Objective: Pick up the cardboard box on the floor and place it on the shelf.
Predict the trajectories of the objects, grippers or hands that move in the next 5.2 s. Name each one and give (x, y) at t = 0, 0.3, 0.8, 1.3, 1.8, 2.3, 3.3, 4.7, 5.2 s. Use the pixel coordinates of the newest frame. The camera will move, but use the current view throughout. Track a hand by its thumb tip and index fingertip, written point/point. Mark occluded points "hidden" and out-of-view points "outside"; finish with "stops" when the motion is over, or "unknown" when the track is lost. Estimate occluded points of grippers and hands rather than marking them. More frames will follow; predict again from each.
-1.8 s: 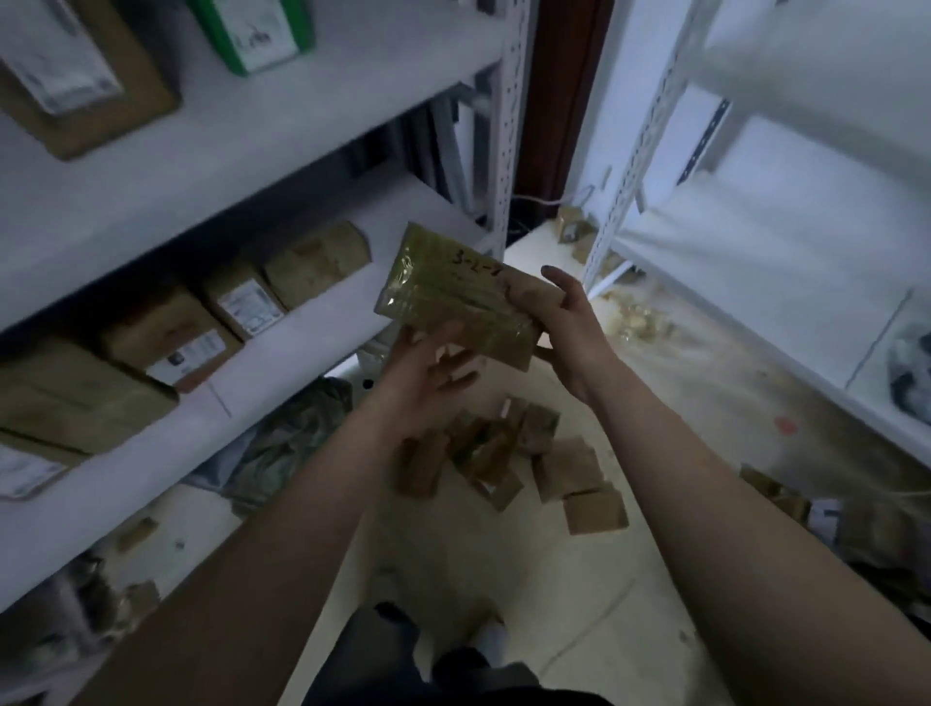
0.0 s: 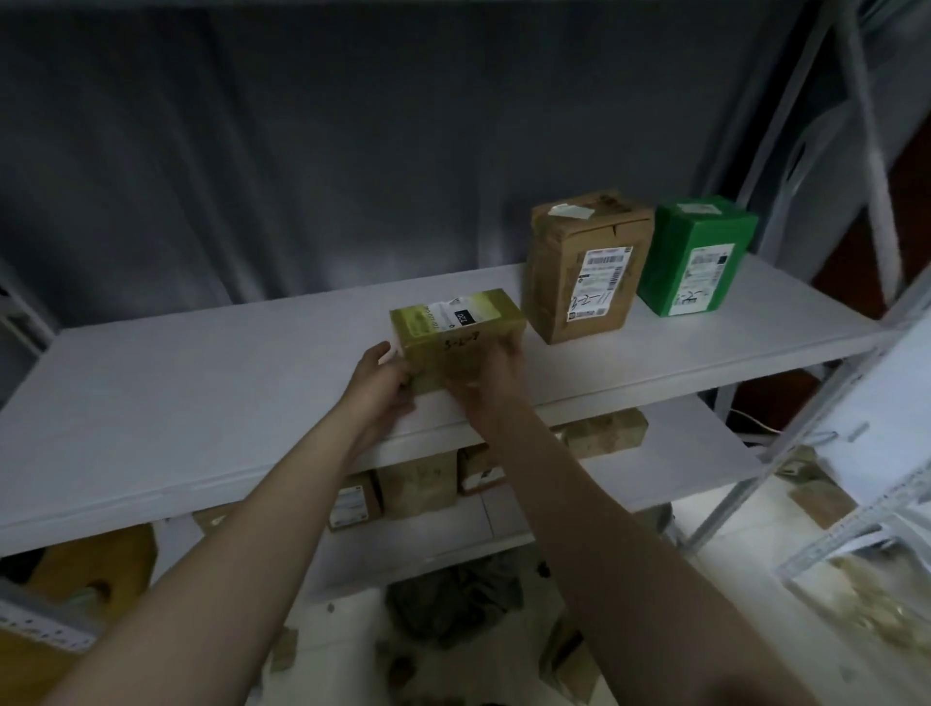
yellow-green taped box: (458, 338) (448, 315) (445, 305) stops
green-taped cardboard box marked 3-3-7: (665, 679) (665, 679) (665, 679) (665, 679) (665, 679) (665, 679) (739, 669) (508, 519) (360, 588)
left hand: (416, 367)/(392, 344) (401, 367)/(384, 348) (504, 406)/(518, 401) (737, 674)/(751, 674) (715, 654)/(727, 655) (663, 650)/(658, 639) (727, 641)/(718, 642) (456, 517)/(451, 486) (308, 585)/(305, 560)
right hand: (474, 347)/(486, 323) (465, 327)/(481, 326) (615, 425)/(608, 415) outside outside (698, 703)/(689, 698) (746, 705)/(748, 697) (558, 515)/(549, 476) (408, 576)/(408, 558)

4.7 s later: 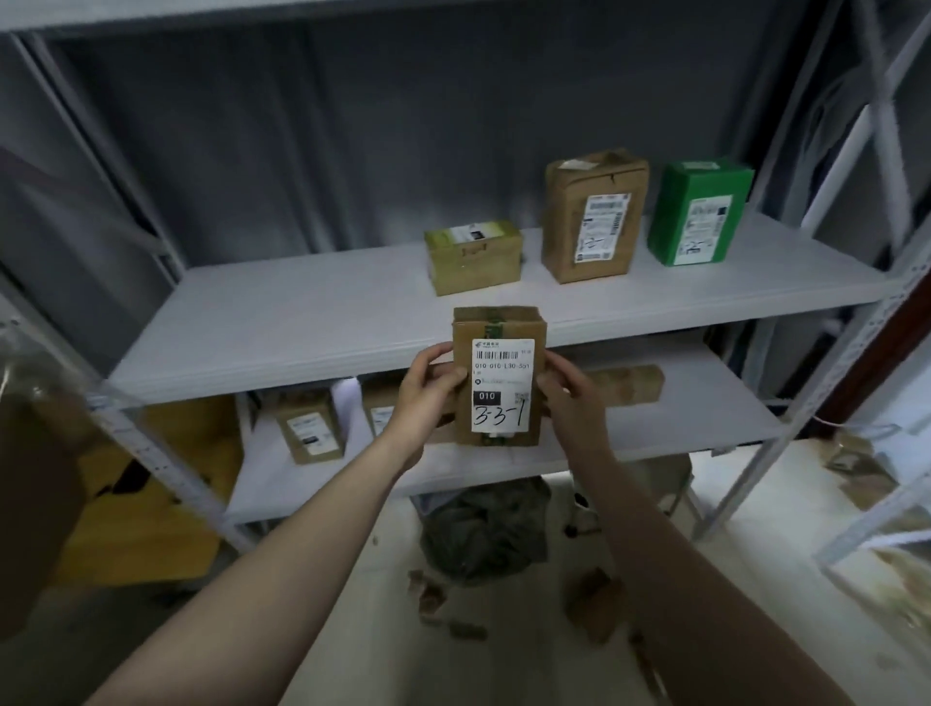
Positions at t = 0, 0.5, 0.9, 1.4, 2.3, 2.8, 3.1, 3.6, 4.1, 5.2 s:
green-taped cardboard box marked 3-3-7: (499, 376) (388, 416) (348, 450) (252, 473) (239, 448) (258, 451) (253, 449) (256, 453) (257, 435) hidden
left hand: (460, 367)/(457, 345) (356, 409)/(355, 399) (315, 463)/(313, 448) (211, 481)/(219, 474) (227, 474)/(234, 465) (235, 466)/(240, 458) (231, 464)/(226, 455) (218, 486)/(219, 484) (220, 491)/(226, 490) (651, 567)/(655, 577)
right hand: (538, 378)/(536, 355) (425, 411)/(425, 396) (378, 446)/(363, 437) (267, 482)/(264, 468) (251, 475)/(243, 476) (263, 458)/(273, 457) (263, 464)/(275, 458) (244, 472)/(253, 473) (268, 449)/(264, 454) (751, 666)/(734, 652)

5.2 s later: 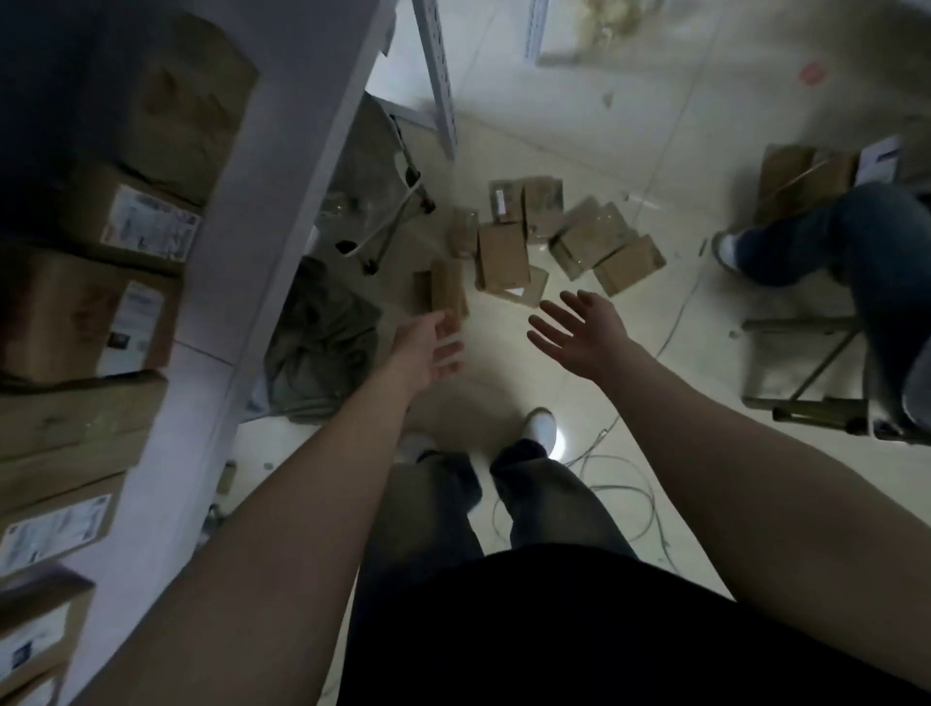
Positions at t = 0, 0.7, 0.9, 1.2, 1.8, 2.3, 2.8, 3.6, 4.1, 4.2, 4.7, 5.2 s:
tall narrow cardboard box marked 3-1-7: (448, 288) (448, 288) (447, 290) (462, 284) (497, 172) outside outside hidden outside outside outside hidden
left hand: (447, 316)/(458, 320) (433, 264)/(436, 260) (436, 266)/(437, 275) (439, 254)/(453, 270) (485, 170)/(478, 178) outside outside unknown
right hand: (573, 299)/(555, 300) (483, 260)/(477, 265) (474, 265)/(469, 266) (486, 256)/(474, 272) (517, 174)/(516, 166) outside outside unknown

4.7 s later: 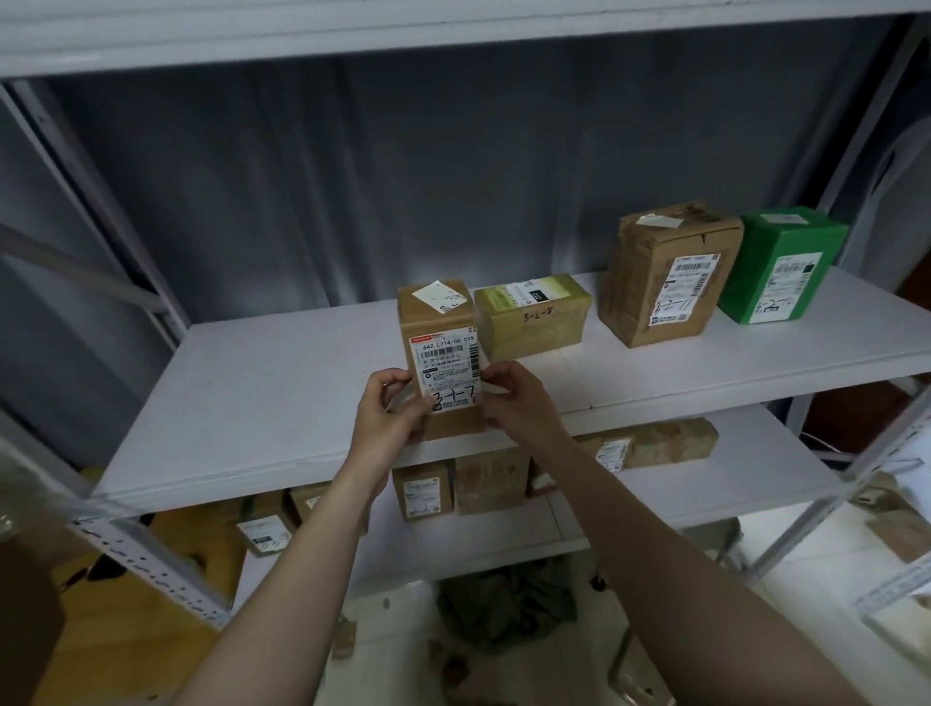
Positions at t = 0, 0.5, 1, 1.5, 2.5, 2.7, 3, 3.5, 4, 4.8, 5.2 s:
tall narrow cardboard box marked 3-1-7: (444, 360) (486, 222) outside outside outside outside outside outside stops
left hand: (428, 396)/(409, 379) (456, 295)/(427, 254) (522, 1)/outside outside outside outside outside outside outside (788, 661)/(804, 667) (721, 691)/(718, 684)
right hand: (473, 394)/(481, 379) (524, 298)/(538, 274) outside outside outside outside outside outside outside outside outside

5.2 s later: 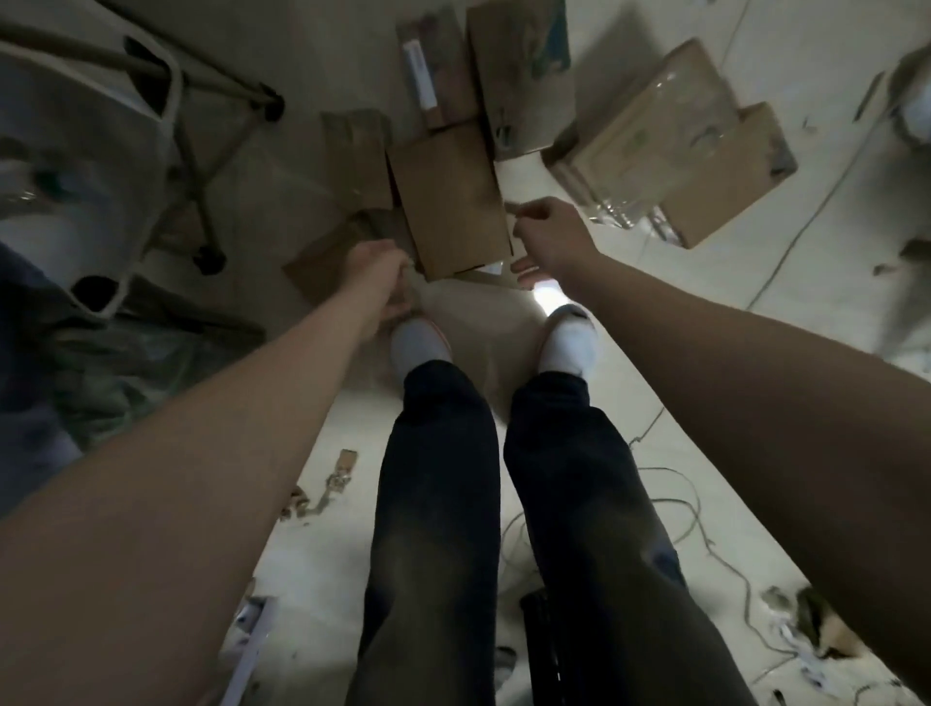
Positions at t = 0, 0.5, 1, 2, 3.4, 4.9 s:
flat cardboard box marked 3-1-17: (449, 201) (511, 207) (489, 235) outside hidden hidden
left hand: (405, 266)/(399, 246) (425, 256)/(436, 255) (436, 220)/(466, 242) unknown
right hand: (521, 229)/(515, 220) (488, 230)/(512, 209) (526, 194)/(527, 196) unknown

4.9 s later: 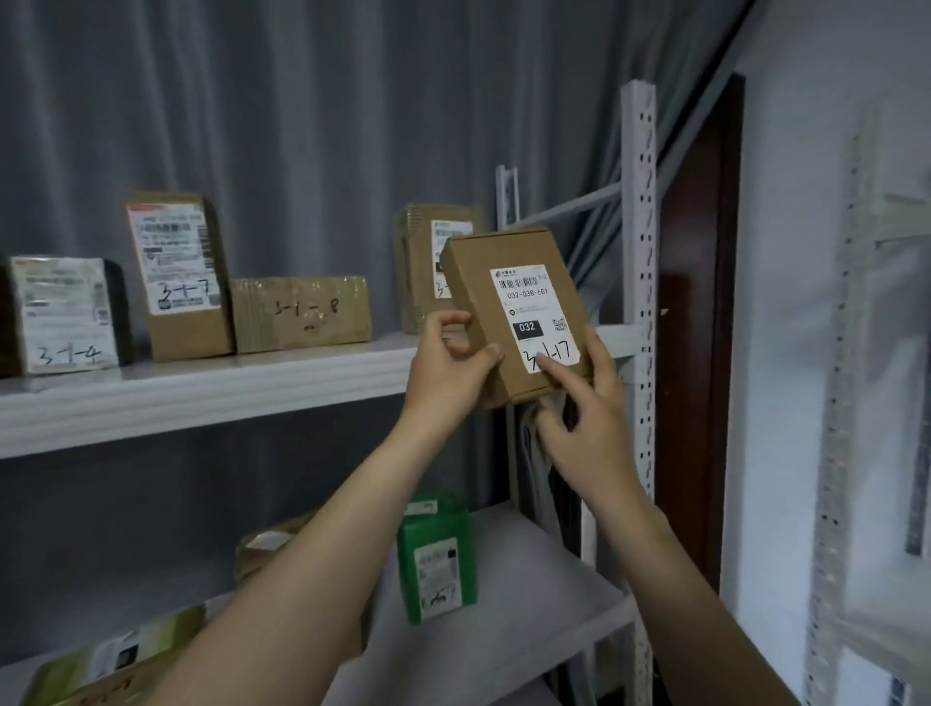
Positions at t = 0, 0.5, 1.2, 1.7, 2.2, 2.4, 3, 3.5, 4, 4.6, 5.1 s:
flat cardboard box marked 3-1-17: (519, 314) (555, 307) (516, 312) (541, 310) hidden hidden hidden hidden hidden hidden hidden
left hand: (497, 346)/(470, 318) (528, 311)/(537, 313) (498, 300)/(509, 301) (520, 295)/(524, 283) outside/(762, 705) outside outside outside outside outside outside
right hand: (544, 407)/(535, 365) (573, 326)/(565, 305) (517, 312)/(511, 308) (623, 324)/(599, 315) outside outside outside outside outside outside outside

